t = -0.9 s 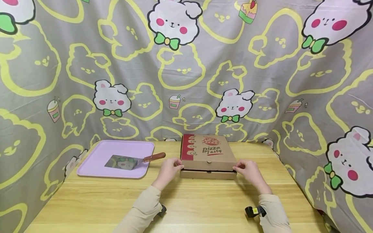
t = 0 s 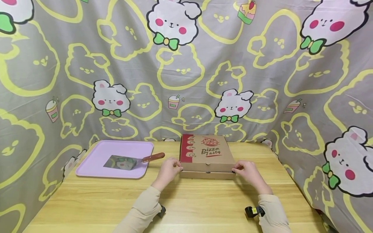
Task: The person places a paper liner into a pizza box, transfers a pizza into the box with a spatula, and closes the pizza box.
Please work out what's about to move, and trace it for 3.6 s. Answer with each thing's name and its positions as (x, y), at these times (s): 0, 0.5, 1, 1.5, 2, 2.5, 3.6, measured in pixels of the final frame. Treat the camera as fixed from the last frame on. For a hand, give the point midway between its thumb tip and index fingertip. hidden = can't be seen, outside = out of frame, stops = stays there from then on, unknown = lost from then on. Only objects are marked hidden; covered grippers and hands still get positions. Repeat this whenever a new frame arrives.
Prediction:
left hand: (181, 169) (179, 160) (178, 151) (184, 158) (181, 159) (181, 161) unknown
right hand: (235, 171) (239, 162) (238, 155) (232, 160) stops

